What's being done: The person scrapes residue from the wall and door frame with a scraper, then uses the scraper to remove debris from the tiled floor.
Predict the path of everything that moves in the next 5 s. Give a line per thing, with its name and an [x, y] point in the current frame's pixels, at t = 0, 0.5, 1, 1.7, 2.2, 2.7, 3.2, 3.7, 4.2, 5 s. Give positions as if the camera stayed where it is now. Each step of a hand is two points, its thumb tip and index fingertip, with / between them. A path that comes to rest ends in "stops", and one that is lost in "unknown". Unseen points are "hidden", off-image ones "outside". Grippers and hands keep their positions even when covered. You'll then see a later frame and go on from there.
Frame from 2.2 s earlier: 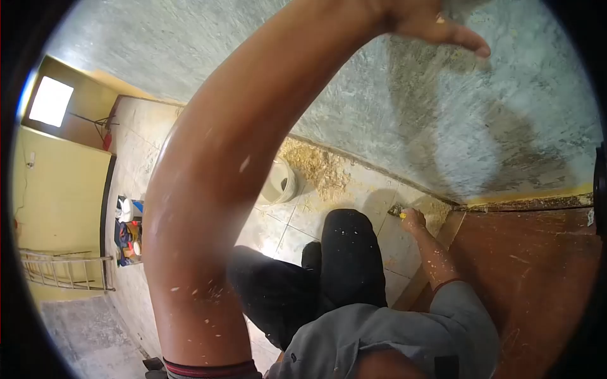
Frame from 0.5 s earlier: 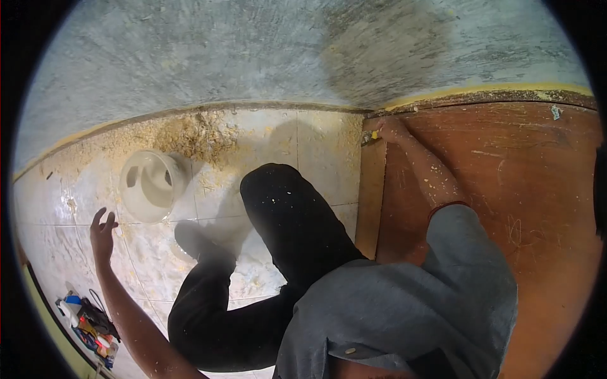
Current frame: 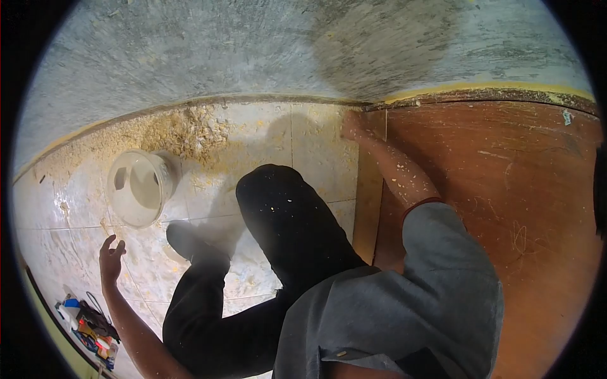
metal scraper with yellow handle: [335, 127] [287, 124] [227, 125] [148, 182] [138, 158] [383, 73] [441, 113] [454, 104] [447, 105] [453, 107]
left hand: [121, 242]/[114, 235] [123, 248]/[116, 240] [107, 232]/[96, 225] [218, 297]/[209, 295] [222, 309]/[217, 307] [68, 216]/[64, 196] unknown
right hand: [349, 130]/[350, 125] [338, 112]/[338, 107] [238, 116]/[230, 109] [150, 181]/[148, 171] [149, 155]/[152, 142] [405, 117]/[418, 84] [431, 129]/[445, 118] [444, 117]/[459, 110] [436, 120]/[454, 111] [443, 116]/[460, 110]

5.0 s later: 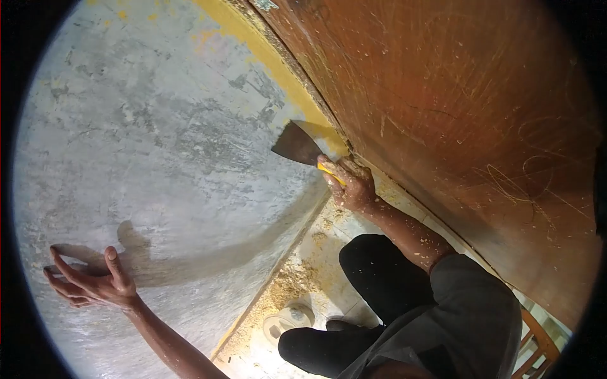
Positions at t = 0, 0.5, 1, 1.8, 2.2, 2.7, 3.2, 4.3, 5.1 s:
metal scraper with yellow handle: [316, 160] [321, 166] [315, 159] [304, 147] [313, 132] [305, 118] [299, 115] [261, 82] [250, 77]
right hand: [326, 172]/[320, 155] [335, 181]/[329, 163] [328, 175]/[322, 157] [322, 169]/[316, 146] [330, 150]/[322, 127] [320, 135]/[312, 109] [315, 133]/[303, 103] [287, 107]/[273, 73] [278, 96]/[260, 56]

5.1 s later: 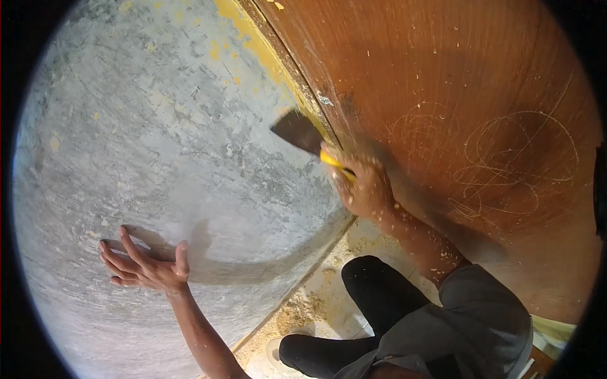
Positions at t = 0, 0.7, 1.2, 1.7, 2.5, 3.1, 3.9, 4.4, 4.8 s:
metal scraper with yellow handle: [318, 151] [294, 106] [306, 140] [285, 101] [290, 103] [279, 102] [251, 67] [230, 46] [229, 36]
left hand: [186, 244]/[121, 227] [182, 245]/[119, 229] [182, 248]/[120, 232] [181, 246]/[119, 231] [180, 252]/[117, 234] [179, 249]/[116, 232] [177, 253]/[116, 234] stops
right hand: [332, 163]/[325, 140] [320, 133]/[310, 108] [328, 159]/[320, 139] [308, 127]/[298, 99] [319, 134]/[310, 109] [293, 109]/[286, 82] [261, 73]/[253, 44] [249, 59]/[245, 33] [250, 55]/[245, 27]

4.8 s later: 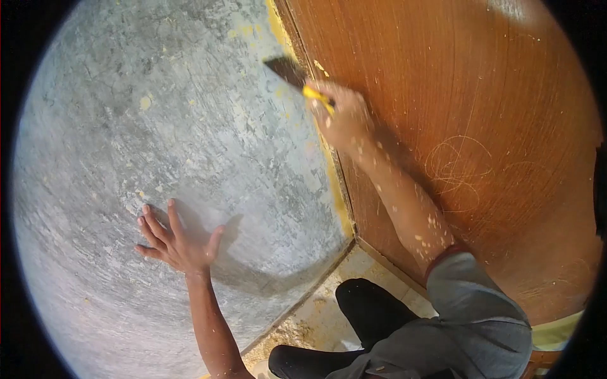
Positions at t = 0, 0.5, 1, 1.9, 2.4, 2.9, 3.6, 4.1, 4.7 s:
metal scraper with yellow handle: [303, 87] [300, 100] [298, 76] [286, 49] [321, 152] [339, 211] [328, 160] [323, 140] [318, 132]
right hand: [314, 102]/[311, 84] [307, 103]/[306, 86] [306, 81]/[305, 65] [294, 62]/[295, 49] [280, 36]/[280, 29] [344, 220]/[342, 208] [338, 179]/[336, 164] [333, 158]/[330, 142] [331, 156]/[328, 138]

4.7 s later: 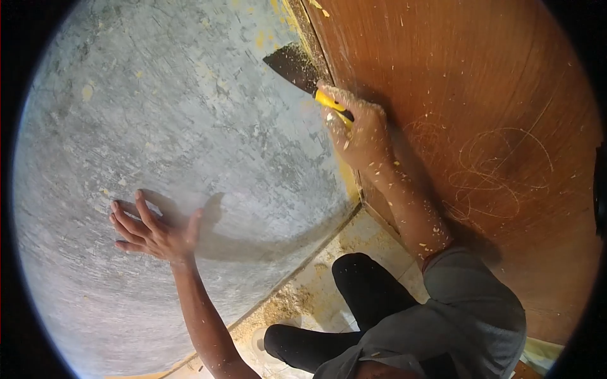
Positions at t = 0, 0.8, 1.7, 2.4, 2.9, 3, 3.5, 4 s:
metal scraper with yellow handle: [314, 91] [321, 97] [302, 65] [311, 102] [325, 117] [368, 208] [358, 211] [357, 210]
left hand: [201, 210]/[136, 191] [198, 212]/[136, 192] [199, 214]/[135, 192] [194, 220]/[132, 197] [199, 214]/[138, 194] [201, 211]/[140, 192] [205, 207]/[150, 188] [206, 218]/[156, 203]
right hand: [332, 123]/[327, 100] [336, 125]/[332, 101] [320, 94]/[316, 68] [324, 112]/[319, 88] [342, 145]/[335, 121] [376, 219]/[374, 208] [365, 220]/[364, 216] [359, 215]/[360, 215]

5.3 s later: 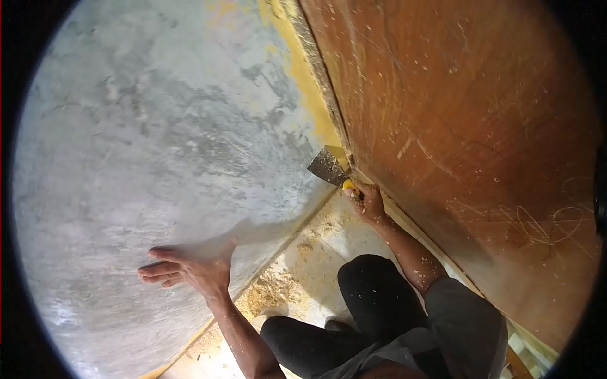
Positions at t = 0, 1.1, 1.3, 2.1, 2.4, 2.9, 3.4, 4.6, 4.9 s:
metal scraper with yellow handle: [341, 180] [341, 173] [303, 132] [445, 286] [418, 237] [419, 257] outside outside hidden
left hand: [232, 235]/[148, 255] [237, 238]/[153, 252] [236, 241]/[152, 251] [180, 288]/[138, 319] [179, 293]/[137, 323] [193, 338]/[151, 323] outside outside outside
right hand: [344, 185]/[345, 173] [343, 183]/[347, 172] [313, 152]/[318, 133] [446, 287]/[448, 292] [422, 245]/[429, 235] [421, 266]/[431, 256] outside outside unknown

